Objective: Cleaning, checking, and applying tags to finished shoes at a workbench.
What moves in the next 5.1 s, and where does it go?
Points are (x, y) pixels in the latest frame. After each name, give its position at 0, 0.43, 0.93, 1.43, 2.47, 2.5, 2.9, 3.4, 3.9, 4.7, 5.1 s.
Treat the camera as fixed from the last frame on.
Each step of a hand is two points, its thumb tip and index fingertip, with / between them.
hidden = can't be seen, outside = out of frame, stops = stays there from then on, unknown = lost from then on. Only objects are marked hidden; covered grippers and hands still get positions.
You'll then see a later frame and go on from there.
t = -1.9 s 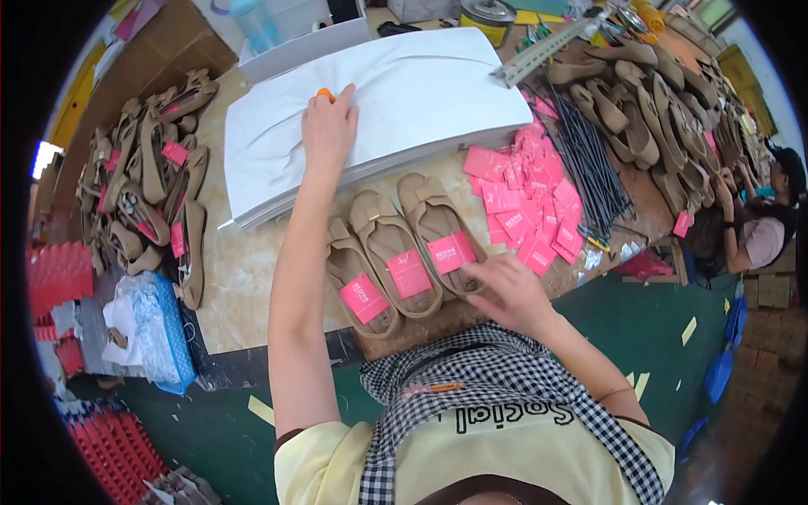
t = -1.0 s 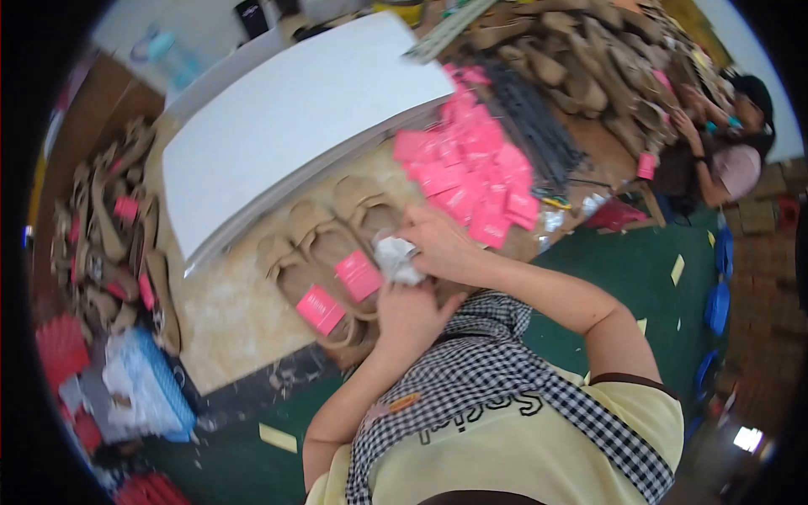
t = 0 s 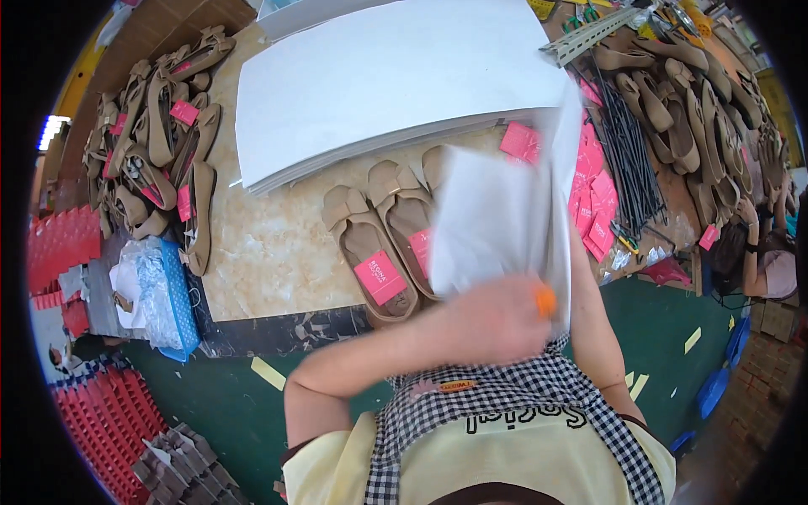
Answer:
tan bow flat with pink tag: (369, 255) (369, 255) (369, 255) (369, 255) (355, 237) (357, 234) (366, 241) (353, 238) (344, 205) (353, 213) (341, 232)
tan bow flat with pink tag: (404, 225) (404, 225) (396, 209) (411, 211) stops
white tissue paper sheet: (505, 215) (409, 253) (394, 217) (397, 191) stops
white tissue paper sheet: (391, 82) (391, 82) (391, 82) (378, 79) (382, 264) (382, 259) (346, 221) (338, 218) (331, 172) (339, 177) (314, 196)
black plastic shoe stick: hidden hidden hidden hidden hidden hidden hidden (609, 146) (403, 193) (355, 195) (334, 223)
left hand: (518, 303)/(519, 289) (376, 213)/(381, 190) (483, 298)/(457, 261) (387, 68)/(368, 45) (429, 299)/(419, 284) (433, 300)/(423, 284) (422, 292)/(414, 278) (343, 265)/(336, 248) (314, 243)/(360, 213) (330, 257)/(363, 223) (300, 265)/(341, 240)
right hand: (534, 200)/(509, 189) (425, 266)/(399, 213) (406, 229)/(390, 204) (442, 232)/(430, 198) (375, 242)/(360, 230) (376, 242)/(362, 231) (352, 214)/(341, 192) (615, 153)/(619, 160) (466, 222)/(451, 197) (379, 223)/(379, 207) (448, 199)/(436, 184)

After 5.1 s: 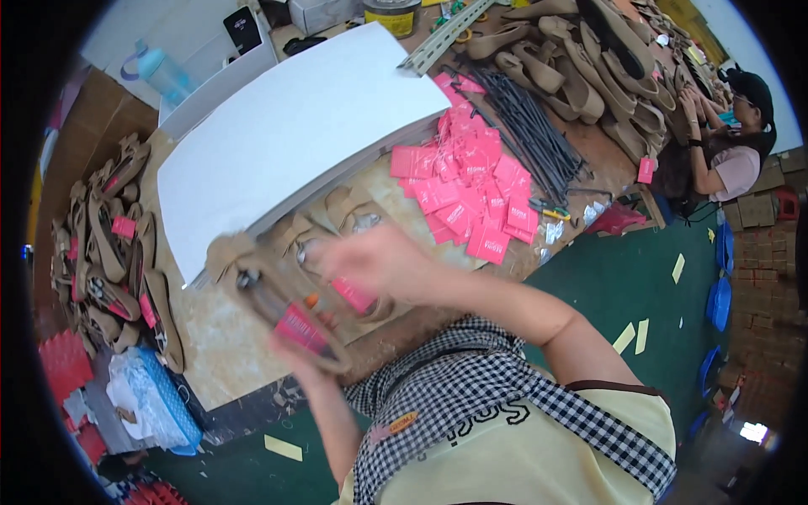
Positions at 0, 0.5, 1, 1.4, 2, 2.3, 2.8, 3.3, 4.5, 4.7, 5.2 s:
tan bow flat with pink tag: (278, 303) (250, 348) (250, 348) (250, 348) (250, 348) (250, 348) (250, 348) (250, 348) (250, 348) (254, 351) (55, 231)
tan bow flat with pink tag: (322, 263) (322, 263) (306, 303) (300, 284) (283, 276) (296, 284) (276, 334) (276, 334) (276, 334) (282, 325) (56, 221)
tan bow flat with pink tag: (360, 221) (360, 221) (360, 221) (360, 221) (360, 221) (360, 221) (360, 221) (325, 273) (325, 330) (312, 339) (62, 214)
white tissue paper sheet: (364, 222) (364, 222) (364, 222) (364, 222) (364, 222) (364, 222) (364, 222) (310, 246) (309, 302) (314, 319) hidden
white tissue paper sheet: (303, 250) (303, 250) (282, 272) (280, 252) (269, 244) hidden hidden hidden hidden hidden hidden
black plastic shoe stick: (271, 297) (248, 349) (248, 349) (248, 349) (248, 349) (248, 349) (248, 349) (248, 349) (248, 349) (250, 346) hidden
black plastic shoe stick: hidden hidden (540, 125) (544, 123) (306, 274) (292, 267) (271, 343) (271, 343) (271, 343) (280, 331) hidden
black plastic shoe stick: hidden hidden hidden hidden hidden hidden (534, 146) (420, 211) (342, 331) (326, 336) hidden
left hand: (254, 343)/(283, 310) (311, 312)/(298, 292) (268, 332)/(318, 300) (263, 318)/(313, 282) (275, 313)/(293, 282) (288, 324)/(304, 289) (324, 293)/(305, 274) (301, 298)/(347, 274) (331, 337)/(310, 316) (311, 352)/(283, 334) unknown
right hand: (344, 247)/(330, 238) (508, 89)/(513, 90) (552, 142)/(544, 128) (541, 121)/(545, 122) (345, 307)/(323, 288) (311, 297)/(301, 268) (530, 153)/(537, 153) (434, 224)/(428, 207) (373, 298)/(350, 276) (391, 264)/(373, 249) (433, 245)/(421, 236)

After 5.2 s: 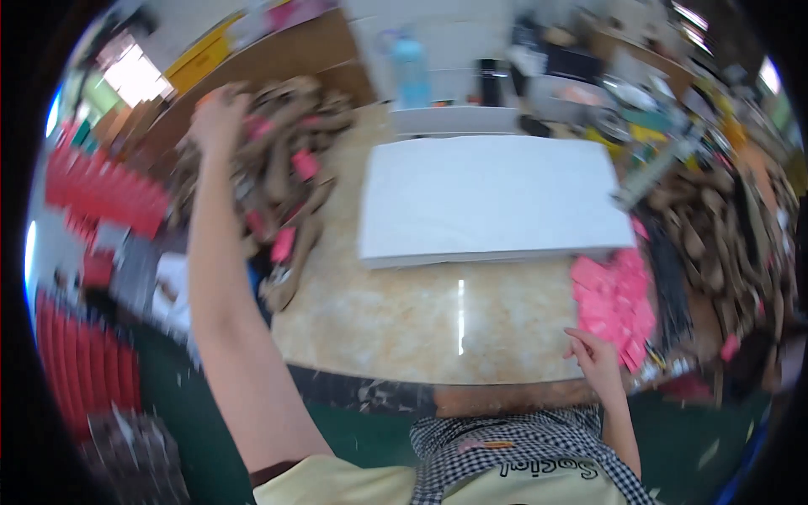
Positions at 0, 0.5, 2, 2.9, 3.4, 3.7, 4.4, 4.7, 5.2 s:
tan bow flat with pink tag: hidden (738, 212) (460, 325) (471, 330) (421, 325) (415, 332) stops
tan bow flat with hanging pink tag: hidden hidden (404, 340) (374, 340) stops
tan bow flat: hidden hidden hidden (534, 337) (527, 330) (533, 321) (470, 334) (484, 335) (484, 335)
tan bow flat: hidden hidden hidden hidden (731, 239) (727, 233) (545, 323) stops
tan bow flat: hidden hidden hidden hidden hidden hidden hidden (689, 221) (549, 321)
left hand: (229, 104)/(217, 96) (549, 282)/(561, 262) (391, 352)/(378, 328) (490, 392)/(497, 356) (479, 384)/(471, 336) (531, 391)/(532, 366) (475, 394)/(467, 369) (524, 383)/(520, 359) (526, 309)/(514, 285)
right hand: (570, 342)/(563, 332) (751, 236)/(765, 227) (732, 271)/(735, 259) (541, 326)/(542, 306) (721, 269)/(728, 262) (724, 257)/(727, 254) (619, 273)/(621, 262) (697, 217)/(697, 216) (533, 379)/(537, 377)

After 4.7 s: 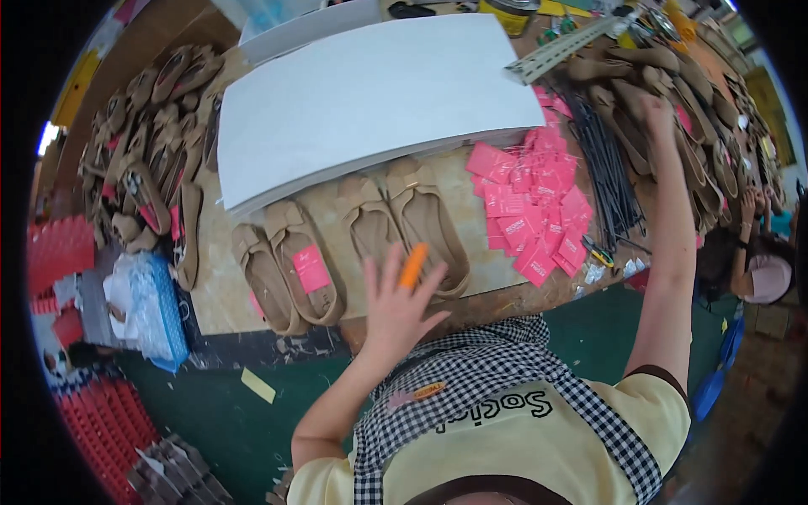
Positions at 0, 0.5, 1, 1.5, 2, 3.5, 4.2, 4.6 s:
tan bow flat: (427, 227) (427, 227) (427, 227) (427, 227) (373, 231) (380, 222) stops
tan bow flat: (639, 106) (454, 225) (431, 216) (431, 216) (431, 216) (431, 216) (431, 216) (422, 218)
white tissue paper sheet: (376, 98) (376, 98) (420, 218) (391, 269) (370, 229) (378, 214) stops
white tissue paper sheet: hidden hidden (364, 107) (364, 107) (364, 107) (364, 111) (483, 198) (423, 212)
left hand: (439, 302)/(427, 275) (418, 215)/(399, 188) (468, 280)/(458, 274) (365, 238)/(384, 223) (439, 303)/(431, 288) (377, 111)/(366, 96) (429, 244)/(438, 228) (481, 297)/(467, 294)
right hand: (649, 103)/(648, 103) (453, 294)/(456, 291) (504, 242)/(496, 206) (403, 284)/(393, 231) (383, 227)/(376, 211) (465, 266)/(463, 225) (466, 233)/(462, 196) (431, 223)/(421, 198)

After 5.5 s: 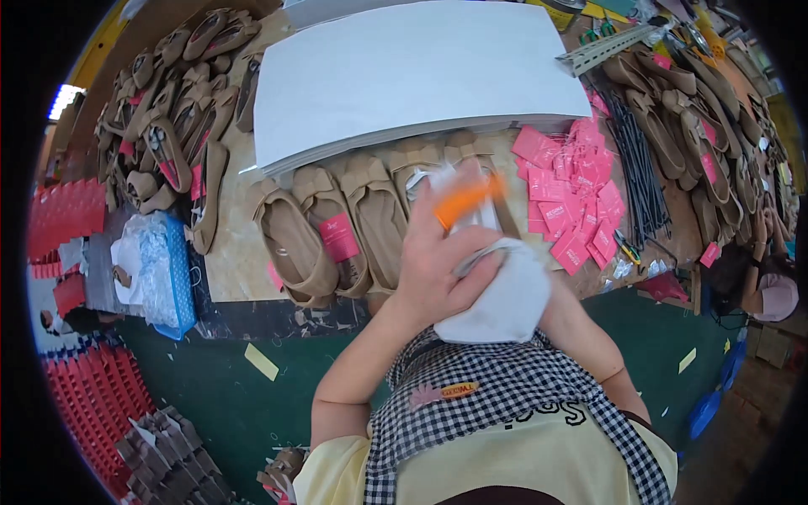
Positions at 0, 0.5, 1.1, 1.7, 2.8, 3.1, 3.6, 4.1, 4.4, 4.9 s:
tan bow flat: (379, 217) (362, 198) (387, 229) (365, 219) (358, 251) (374, 248) (446, 173) (430, 180) (427, 198) (373, 230)
white tissue paper sheet: (492, 284) (382, 253) (365, 223) (351, 199) (335, 230) (348, 218) (437, 138) (422, 155) (418, 161) (372, 214)
black plastic shoe stick: hidden hidden hidden hidden hidden (639, 165) (501, 184) (456, 190) (434, 170) hidden
left hand: (501, 268)/(505, 249) (431, 281)/(422, 273) (427, 279)/(419, 275) (352, 240)/(339, 230) (346, 265)/(353, 245) (330, 265)/(372, 235) (383, 197)/(416, 179) (375, 212)/(412, 188) (389, 232)/(422, 198) (378, 247)/(352, 213)
right hand: (507, 232)/(475, 223) (404, 225)/(390, 200) (367, 185)/(363, 173) (633, 169)/(637, 161) (648, 194)/(647, 184) (627, 176)/(634, 185) (543, 248)/(544, 212) (493, 246)/(479, 218) (463, 225)/(463, 194) (645, 176)/(649, 181)

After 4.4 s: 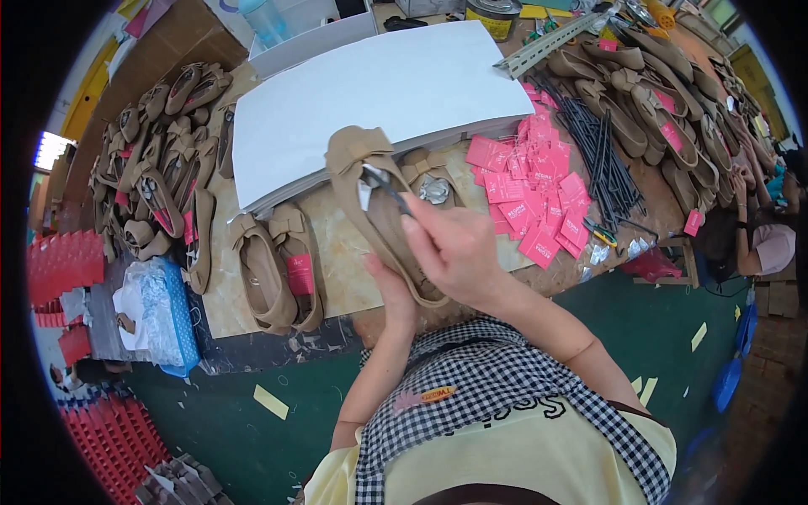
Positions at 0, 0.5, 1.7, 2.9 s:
tan bow flat: (383, 215) (342, 251) (333, 267) (333, 267)
tan bow flat: (432, 187) (432, 187) (389, 224) (359, 268)
tan bow flat: (444, 210) (444, 210) (444, 210) (396, 209)
white tissue paper sheet: (432, 189) (432, 189) (379, 185) hidden
white tissue paper sheet: (433, 191) (433, 191) (433, 191) (387, 184)
white tissue paper sheet: (372, 183) (341, 238) (326, 241) (326, 241)
black plastic shoe stick: (386, 188) hidden (332, 279) (332, 279)
black plastic shoe stick: hidden (601, 157) (400, 209) hidden
left hand: (356, 251)/(387, 217) (352, 268)/(325, 240) (371, 247)/(393, 227) (380, 233)/(397, 219)
right hand: (412, 232)/(408, 204) (607, 159)/(613, 163) (417, 239)/(414, 208) (466, 260)/(454, 238)

